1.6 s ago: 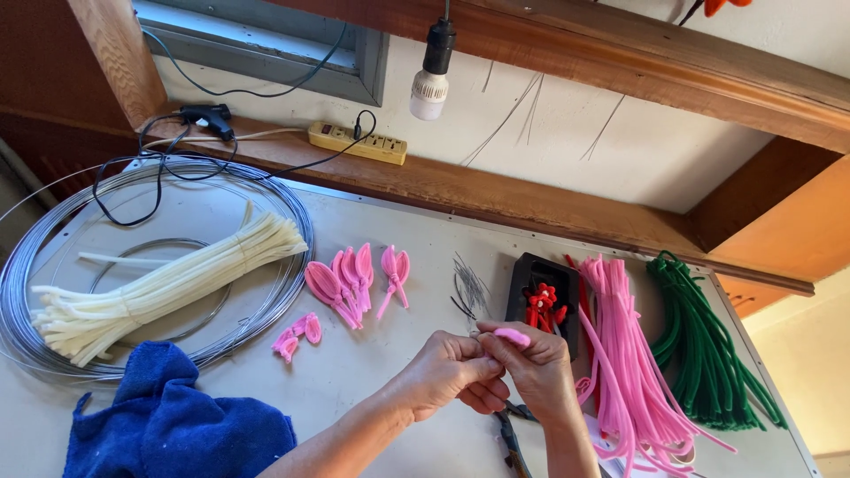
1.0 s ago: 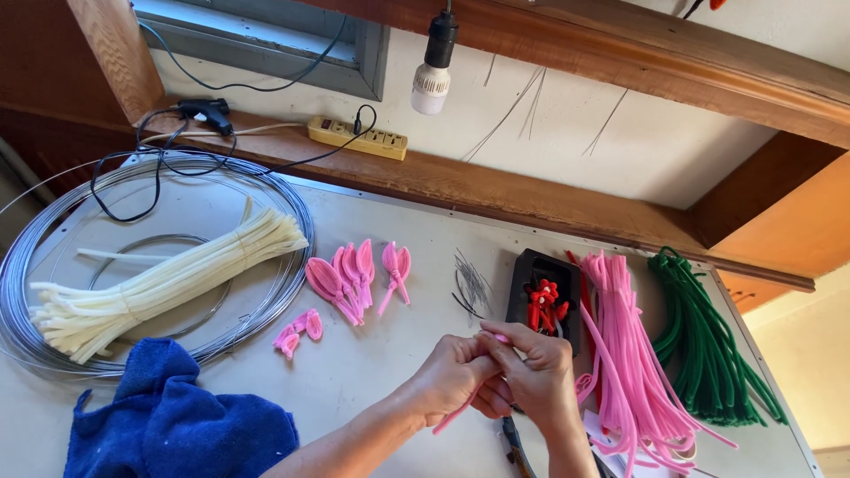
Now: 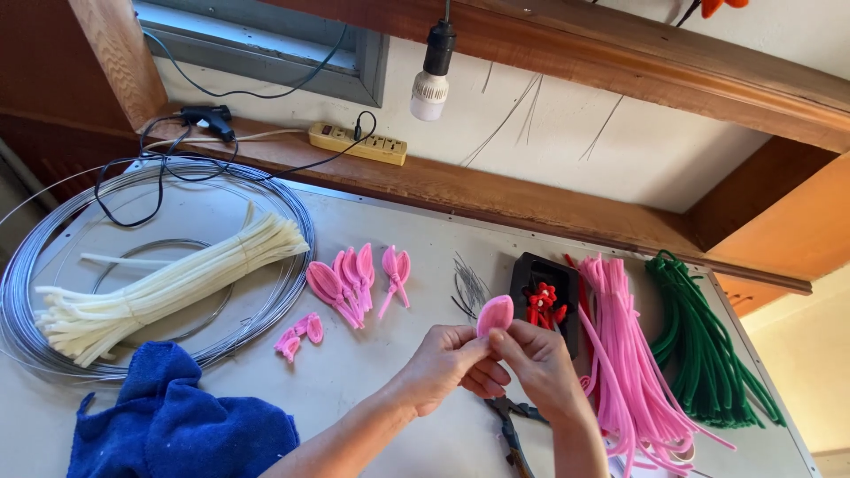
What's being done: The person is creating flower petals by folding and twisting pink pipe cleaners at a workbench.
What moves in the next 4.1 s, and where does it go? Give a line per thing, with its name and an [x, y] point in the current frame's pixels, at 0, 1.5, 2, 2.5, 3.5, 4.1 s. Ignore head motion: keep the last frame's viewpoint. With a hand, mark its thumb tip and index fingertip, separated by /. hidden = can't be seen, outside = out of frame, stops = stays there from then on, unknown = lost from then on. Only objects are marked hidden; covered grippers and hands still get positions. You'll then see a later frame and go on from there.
pink pipe cleaner petal: [494, 317] [461, 327] [465, 329] [464, 321] [503, 288] [501, 290]
left hand: [499, 335]/[506, 362] [459, 303]/[461, 311] [463, 314]/[446, 309] [465, 320]/[459, 320] [508, 310]/[517, 315] [506, 309]/[503, 327]

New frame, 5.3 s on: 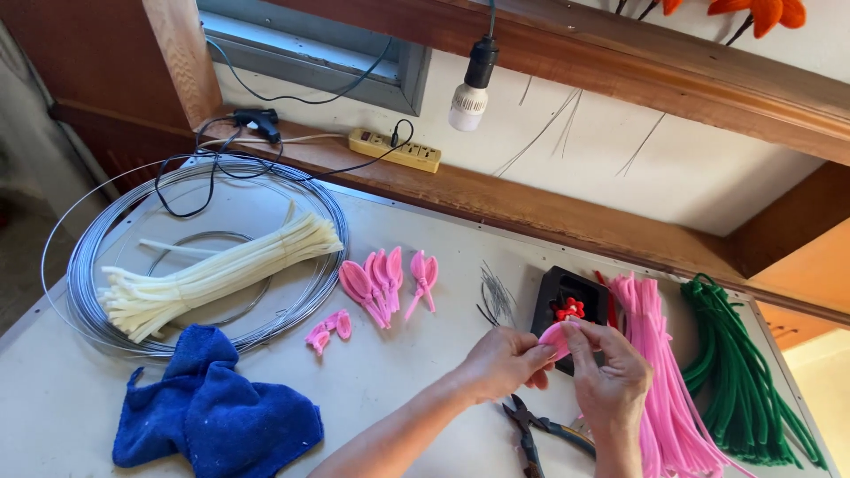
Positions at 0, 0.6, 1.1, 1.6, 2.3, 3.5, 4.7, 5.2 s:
pink pipe cleaner petal: [556, 340] [414, 260] stops
pink pipe cleaner: hidden hidden hidden hidden [556, 325] [821, 324] [522, 382] [579, 403]
pink pipe cleaner with hooked end: hidden hidden hidden hidden hidden [458, 415] hidden [505, 392]
pink pipe cleaner: hidden hidden hidden hidden hidden outside hidden [467, 364]
left hand: [558, 347]/[550, 374] [409, 267]/[403, 274] [436, 250]/[428, 231] [508, 306]/[506, 284] [556, 357]/[562, 340] [445, 378]/[422, 351] [528, 378]/[539, 340] [495, 368]/[494, 365]
right hand: [568, 330]/[571, 320] [665, 347]/[676, 328] [663, 403]/[671, 411] [624, 395]/[634, 399] [593, 373]/[589, 372] [817, 383]/[814, 367] [534, 370]/[534, 369] [684, 439]/[673, 425]

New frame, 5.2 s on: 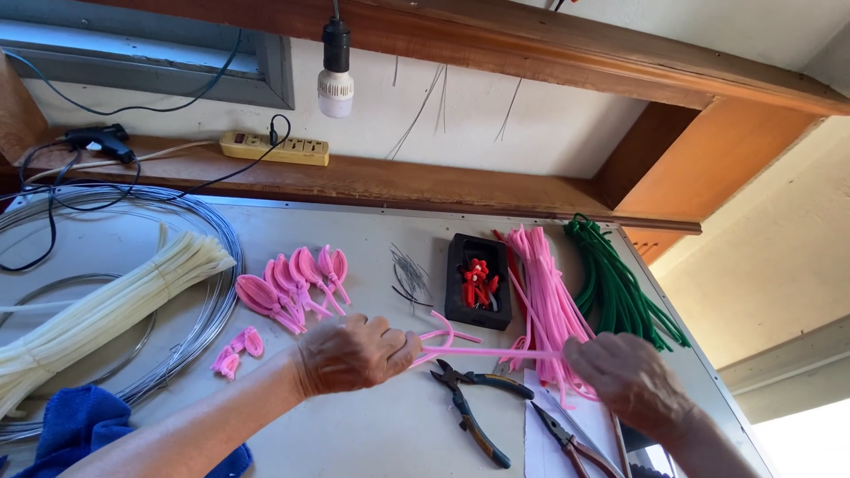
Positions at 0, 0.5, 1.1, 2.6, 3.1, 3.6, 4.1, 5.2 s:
pink pipe cleaner: [491, 352] [458, 342] [465, 350] [455, 306] [456, 300] [446, 297] [462, 241] [411, 235]
left hand: [410, 342]/[408, 340] [412, 340]/[416, 330] [388, 320]/[408, 318] [370, 294]/[355, 308] [391, 314]/[385, 328] [379, 293]/[384, 289] [416, 294]/[419, 296] [443, 309]/[449, 310]
right hand: [580, 357]/[569, 347] [500, 350]/[480, 326] [526, 377]/[509, 363] [543, 336]/[532, 324] [527, 308]/[512, 297] [503, 328]/[496, 306] [495, 301]/[490, 290] [464, 298]/[465, 272]

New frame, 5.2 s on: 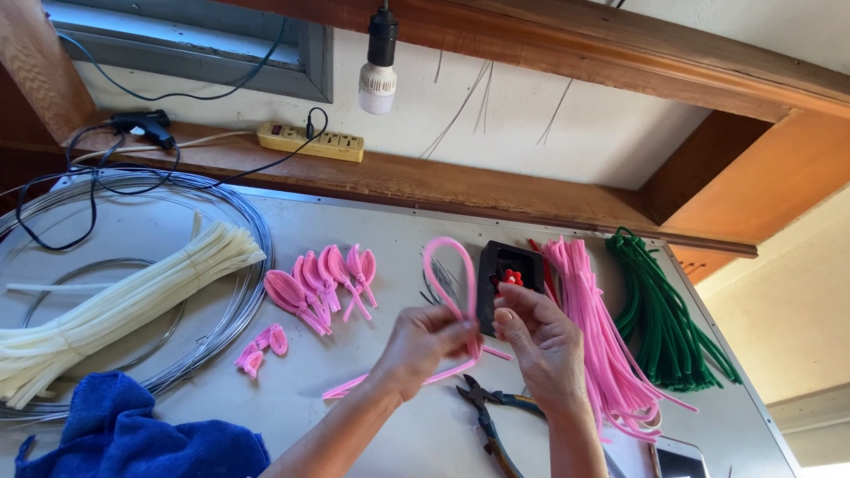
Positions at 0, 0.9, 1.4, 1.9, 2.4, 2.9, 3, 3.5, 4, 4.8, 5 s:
pink pipe cleaner: [446, 243] [436, 261] [464, 280] [455, 316] [455, 319] [434, 366] [423, 369] [454, 317] [447, 328] [445, 334] [451, 341]
left hand: [475, 324]/[482, 325] [484, 324]/[480, 337] [502, 349]/[504, 355] [444, 295]/[446, 296] [424, 284]/[451, 275] [402, 281]/[420, 298] [386, 273]/[408, 281] [325, 229]/[337, 215] [433, 296]/[452, 287] [415, 278]/[424, 280] [387, 261]/[401, 251]
right hand: [501, 316]/[502, 287] [499, 350]/[472, 350] [496, 371]/[483, 374] [489, 373]/[481, 379] [485, 374]/[476, 381] [450, 396]/[443, 408] [437, 405]/[434, 416] [483, 377]/[472, 384] [465, 381]/[458, 391] [478, 385]/[469, 392] [493, 381]/[483, 386]

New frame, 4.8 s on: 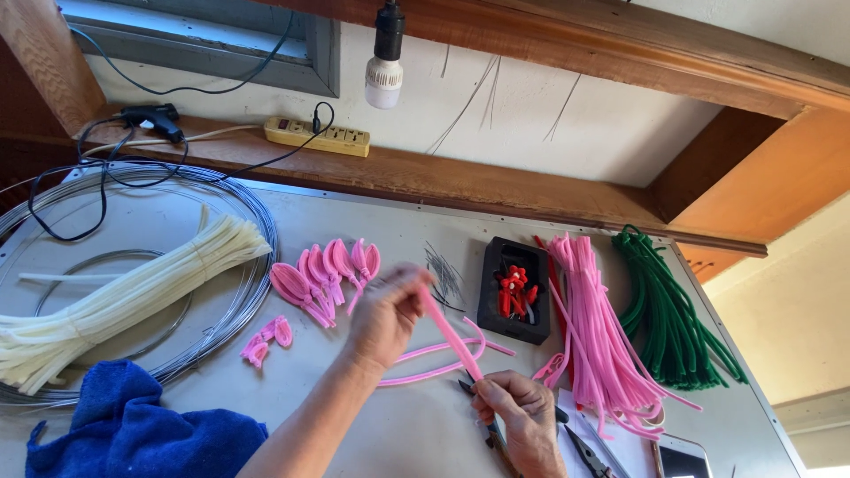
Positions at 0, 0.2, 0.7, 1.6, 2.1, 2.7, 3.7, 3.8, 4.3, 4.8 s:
pink pipe cleaner: [449, 332] [455, 339] [493, 366] [487, 362] [480, 318] [457, 301] [467, 300] [488, 304] [505, 330] [492, 316]
left hand: [420, 276]/[429, 277] [391, 258]/[406, 248] [473, 370]/[461, 384] [456, 383]/[447, 386] [471, 328]/[463, 347] [454, 296]/[461, 292] [468, 303]/[470, 291] [490, 328]/[500, 338] [506, 352]/[515, 358] [492, 328]/[486, 351]
right hand: [482, 383]/[472, 390] [497, 379]/[486, 384] [511, 370]/[507, 367] [515, 359]/[512, 368] [518, 336]/[505, 338] [469, 325]/[457, 333] [472, 330]/[466, 345] [493, 333]/[482, 340] [503, 361]/[489, 366] [503, 322]/[508, 303]

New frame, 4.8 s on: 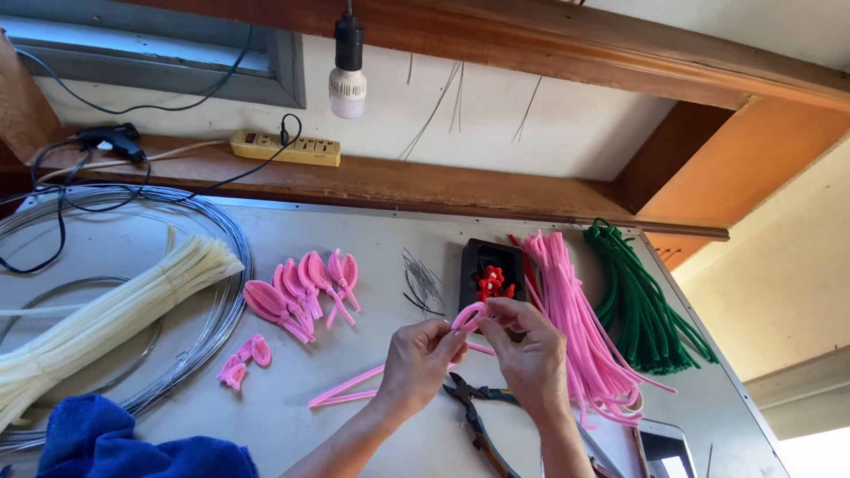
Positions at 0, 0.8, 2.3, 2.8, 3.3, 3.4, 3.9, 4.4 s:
pink pipe cleaner: [469, 317] [469, 332] [470, 330] [471, 343] [454, 345] [454, 344] [452, 338] [465, 321]
left hand: [470, 329]/[465, 352] [461, 350]/[459, 363] [466, 351]/[462, 367] [447, 354]/[448, 331] [452, 336]/[450, 353] [453, 334]/[457, 344] [455, 321]/[457, 324] [465, 325]/[480, 336]
right hand: [479, 323]/[484, 303] [483, 324]/[475, 325] [482, 322]/[473, 313] [465, 338]/[457, 342] [456, 340]/[451, 341] [457, 338]/[448, 344] [462, 326]/[452, 327] [474, 310]/[467, 308]

